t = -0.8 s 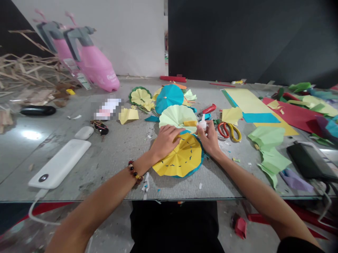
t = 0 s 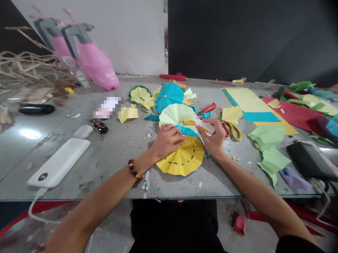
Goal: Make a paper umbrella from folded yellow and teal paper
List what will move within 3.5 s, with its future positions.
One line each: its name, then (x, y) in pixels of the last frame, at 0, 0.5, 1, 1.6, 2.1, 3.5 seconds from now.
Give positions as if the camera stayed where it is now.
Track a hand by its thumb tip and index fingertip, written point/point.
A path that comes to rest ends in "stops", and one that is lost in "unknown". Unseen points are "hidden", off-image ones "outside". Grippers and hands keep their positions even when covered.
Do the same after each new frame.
small white glue bottle: (206, 127) (201, 126) (197, 130) stops
left hand: (185, 141)/(185, 141) (186, 143)/(186, 143) (186, 142)/(184, 143) (187, 146)/(185, 146) (187, 145)/(182, 139) (188, 146)/(185, 134)
right hand: (198, 126)/(202, 122) (195, 128)/(198, 122) (191, 132)/(194, 127) (189, 133)/(193, 128) (189, 133)/(192, 127) (190, 134)/(193, 130)

